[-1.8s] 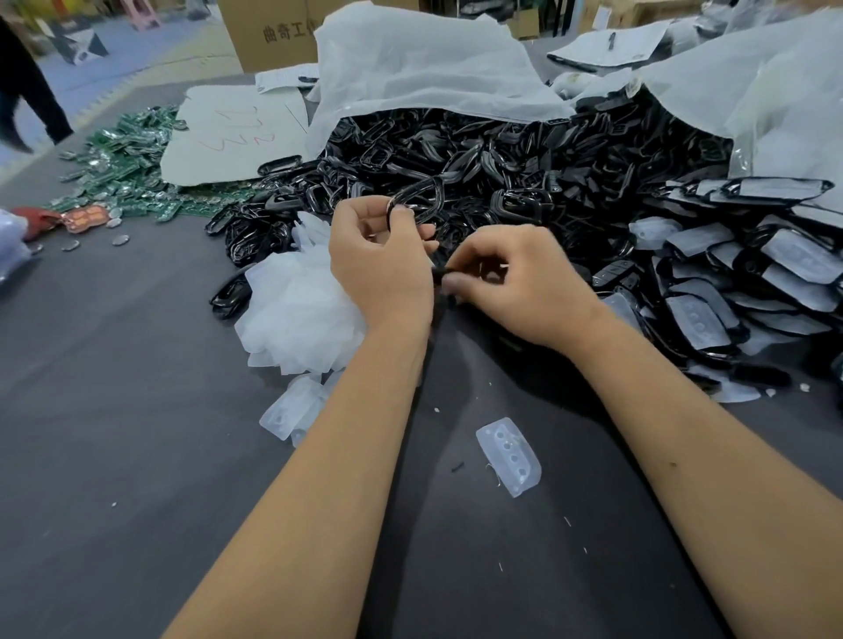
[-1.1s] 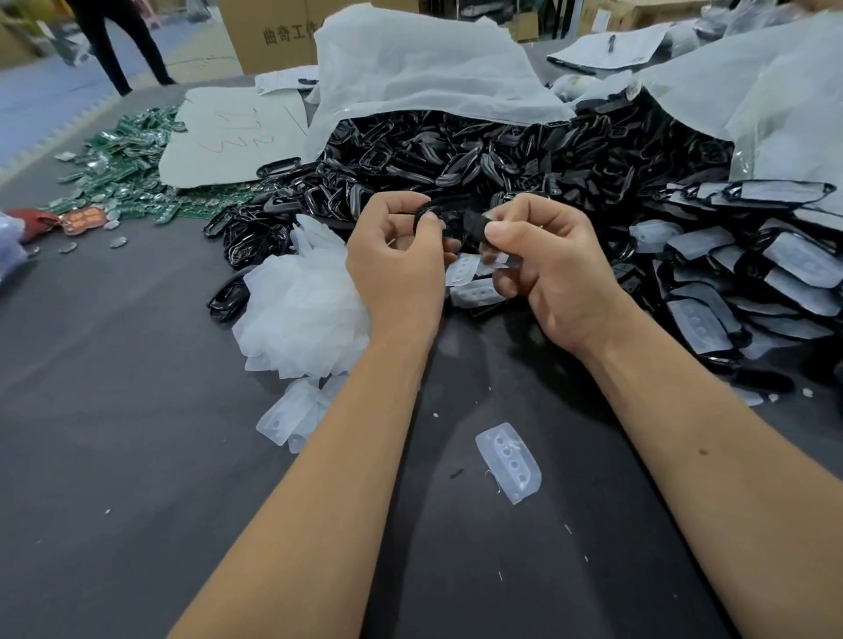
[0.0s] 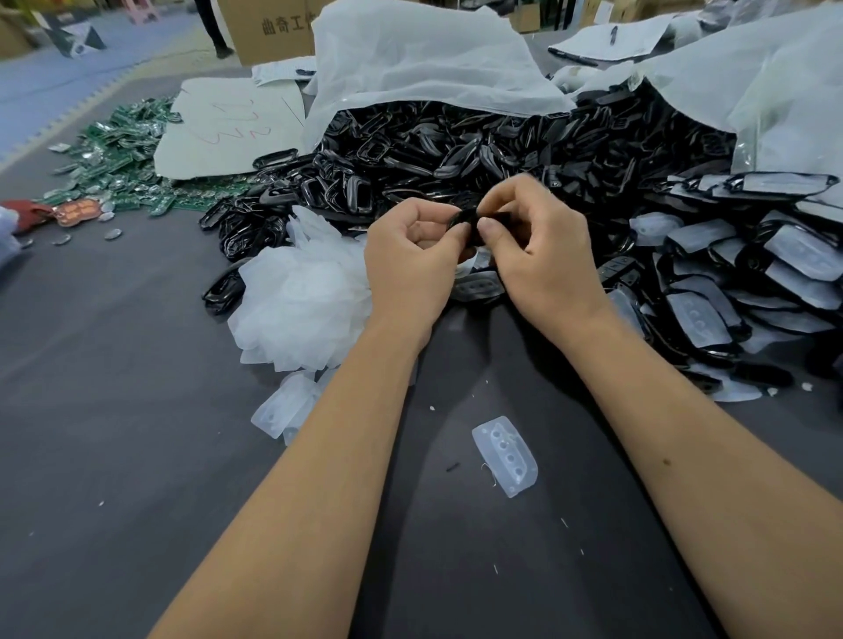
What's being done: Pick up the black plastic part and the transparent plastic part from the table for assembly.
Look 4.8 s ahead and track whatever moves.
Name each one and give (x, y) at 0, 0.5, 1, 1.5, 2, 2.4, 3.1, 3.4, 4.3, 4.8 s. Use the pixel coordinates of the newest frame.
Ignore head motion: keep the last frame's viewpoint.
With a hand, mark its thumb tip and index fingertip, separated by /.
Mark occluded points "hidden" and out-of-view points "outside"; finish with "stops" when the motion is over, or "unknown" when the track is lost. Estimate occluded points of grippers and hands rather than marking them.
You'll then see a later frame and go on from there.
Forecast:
black plastic key fob shell: (470, 224) (483, 213) (470, 214) (441, 203) (433, 210) (441, 215) (458, 226) (468, 230) (476, 233) (476, 229)
translucent plastic button pad: (472, 262) (472, 262) (472, 262) (472, 262) (487, 249) (510, 212) (471, 231) (476, 233) stops
left hand: (461, 233)/(455, 223) (465, 228)/(461, 220) (465, 223)/(454, 217) (437, 216)/(434, 188) (427, 219)/(428, 195) (437, 224)/(440, 200) (480, 233)/(473, 208) (453, 249)/(482, 212) (465, 237)/(479, 215) (462, 234)/(476, 211)
right hand: (484, 222)/(484, 219) (493, 217)/(510, 220) (478, 216)/(512, 226) (454, 238)/(479, 231) (490, 227)/(486, 233) (525, 187)/(526, 198) (479, 221)/(493, 225) (486, 222)/(502, 226) (488, 215)/(504, 226) (500, 214)/(508, 224)

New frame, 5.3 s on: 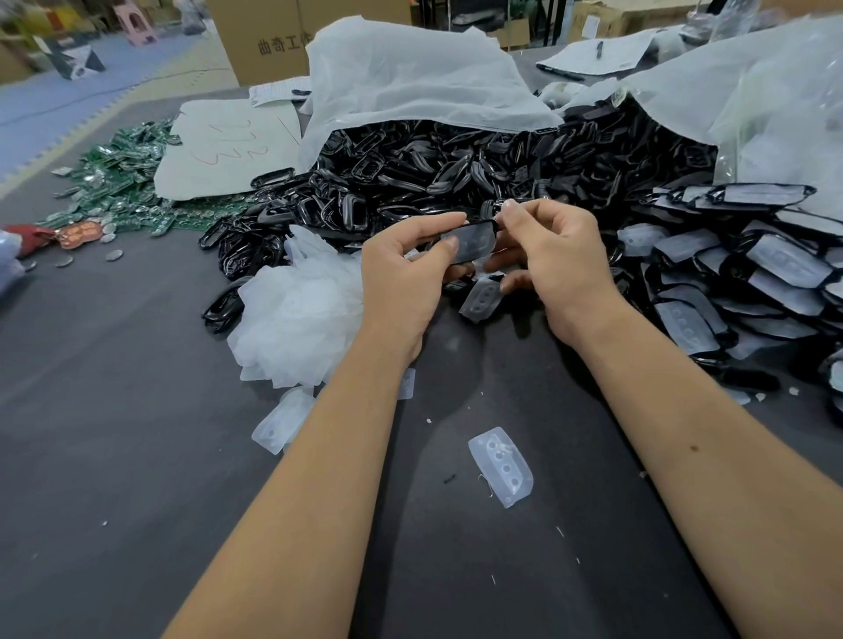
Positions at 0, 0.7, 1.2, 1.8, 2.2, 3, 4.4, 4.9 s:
black plastic key fob shell: (468, 241) (464, 241) (464, 240) (465, 244) (460, 234) (457, 215) (474, 241) (477, 239)
left hand: (451, 245)/(463, 221) (459, 246)/(461, 222) (462, 250)/(464, 226) (454, 246)/(462, 225) (448, 240)/(448, 221) (447, 227)/(454, 227) (465, 255)/(466, 233) (467, 251)/(471, 233)
right hand: (501, 207)/(496, 225) (482, 231)/(485, 229) (488, 234)/(489, 235) (482, 231)/(486, 234) (497, 242)/(474, 211) (473, 234)/(467, 226) (499, 222)/(494, 222) (496, 221)/(495, 218)

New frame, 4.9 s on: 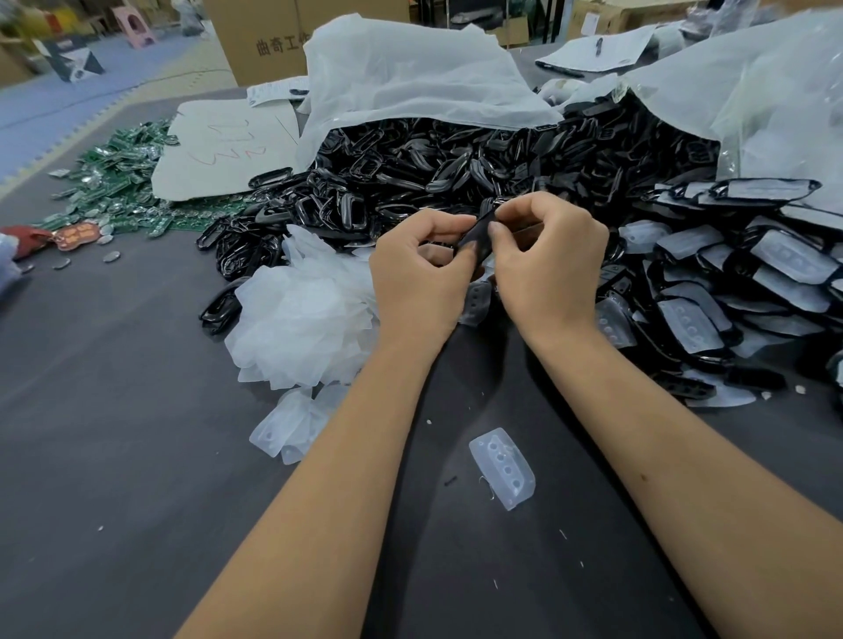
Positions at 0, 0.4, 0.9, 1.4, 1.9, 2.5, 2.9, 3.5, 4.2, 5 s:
black plastic key fob shell: (477, 237) (477, 236) (485, 236) (472, 236) (472, 243) (470, 242) (469, 246) (459, 243) (462, 227) (541, 203)
translucent plastic button pad: (477, 238) (477, 238) (485, 236) (472, 237) (472, 243) (472, 242) (470, 246) (456, 243) hidden hidden
left hand: (467, 249)/(470, 231) (467, 247)/(471, 229) (475, 245)/(476, 223) (468, 243)/(468, 231) (466, 248)/(471, 235) (457, 250)/(467, 236) (462, 251)/(459, 232) (445, 249)/(446, 231) (445, 229)/(450, 217) (521, 230)/(525, 199)
right hand: (496, 219)/(495, 216) (494, 215)/(498, 222) (496, 219)/(503, 210) (483, 218)/(485, 222) (487, 228)/(485, 238) (493, 208)/(480, 250) (483, 232)/(475, 244) (462, 252)/(458, 232) (483, 242)/(467, 229) (582, 213)/(559, 183)

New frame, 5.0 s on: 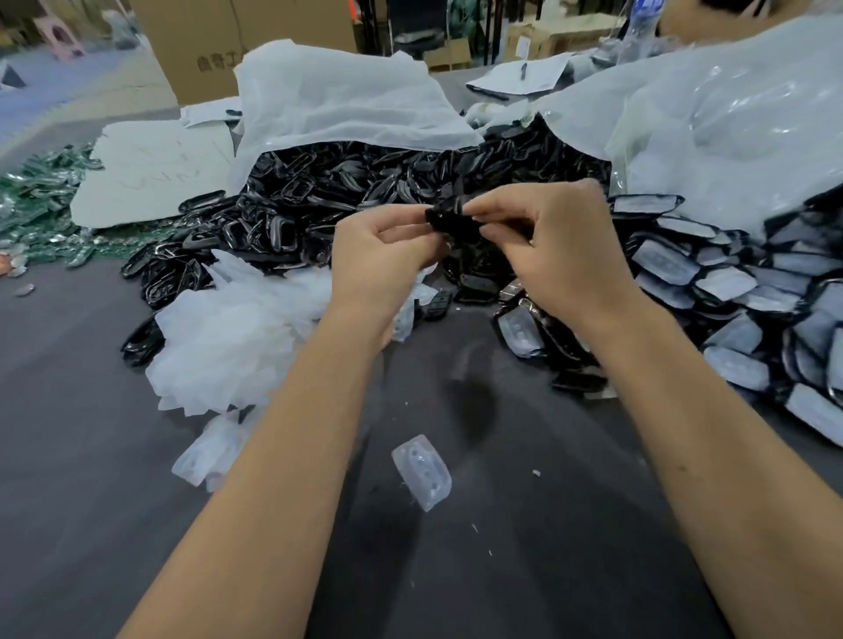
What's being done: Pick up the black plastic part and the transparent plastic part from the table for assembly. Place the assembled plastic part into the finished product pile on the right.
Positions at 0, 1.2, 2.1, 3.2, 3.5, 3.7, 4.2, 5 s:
black plastic key fob shell: hidden hidden (357, 239) (370, 256) (355, 257) (351, 261) (349, 250) (376, 253)
small black button insert: hidden hidden hidden (402, 242) (398, 224) (396, 227) (381, 245) (380, 248)
left hand: (440, 247)/(440, 219) (356, 257)/(366, 267) (350, 241)/(365, 242) (377, 255)/(369, 249) (356, 250)/(355, 255) (363, 254)/(356, 253) (375, 262)/(370, 253) (392, 284)/(405, 271)
right hand: (490, 230)/(467, 204) (452, 231)/(437, 226) (419, 329)/(463, 303) (406, 236)/(430, 232) (398, 241)/(404, 224) (401, 241)/(403, 227) (390, 246)/(397, 246) (387, 255)/(398, 260)

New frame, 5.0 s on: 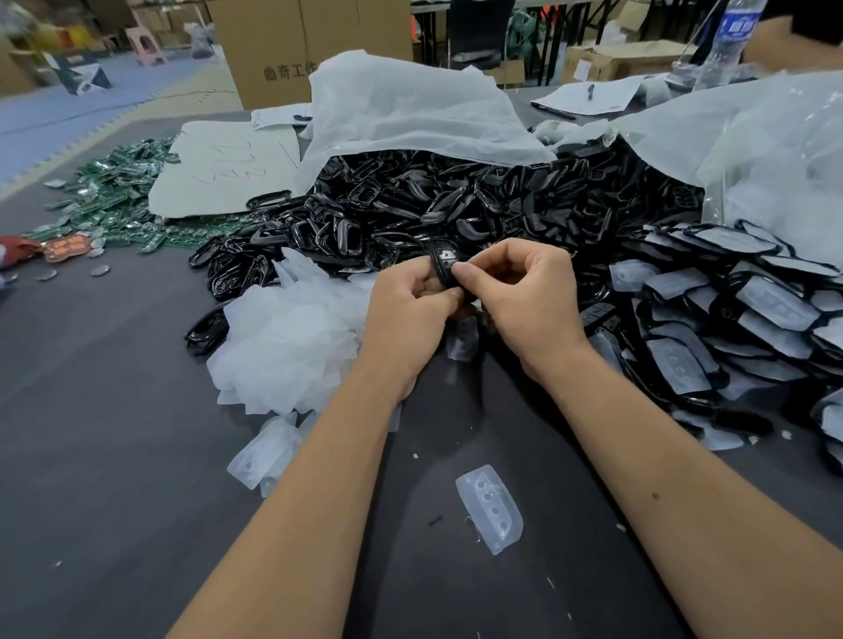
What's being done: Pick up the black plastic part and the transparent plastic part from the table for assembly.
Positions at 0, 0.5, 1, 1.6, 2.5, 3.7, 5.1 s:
black plastic key fob shell: (445, 265) (450, 261) (452, 263) (453, 266) (456, 244) (452, 275) (429, 265)
translucent plastic button pad: hidden hidden hidden hidden (477, 302) (477, 302) (479, 246)
left hand: (457, 298)/(474, 287) (460, 291)/(475, 267) (453, 288)/(474, 264) (452, 289)/(477, 267) (443, 260)/(449, 240) (441, 268)/(445, 264) (414, 258)/(415, 265)
right hand: (455, 268)/(466, 274) (459, 263)/(469, 275) (462, 258)/(473, 273) (457, 261)/(477, 274) (474, 248)/(482, 244) (468, 281)/(488, 276) (495, 247)/(506, 229)

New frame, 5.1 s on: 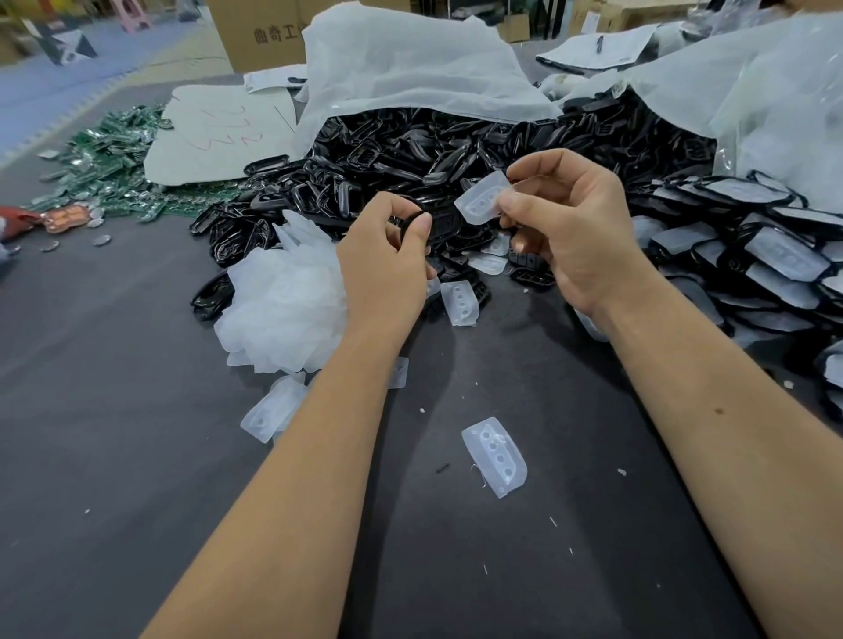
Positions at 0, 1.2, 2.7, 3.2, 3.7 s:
black plastic key fob shell: (432, 225) (441, 230) (457, 229) (467, 226) (465, 224)
translucent plastic button pad: (483, 198) (467, 208) (462, 225) stops
left hand: (417, 218)/(418, 225) (425, 221)/(427, 226) (419, 220)/(447, 217) (434, 226)/(457, 220) (456, 229)/(458, 224)
right hand: (500, 203)/(510, 184) (477, 216)/(473, 206) (480, 206)/(496, 220) (486, 195)/(497, 216) (481, 197)/(501, 213)

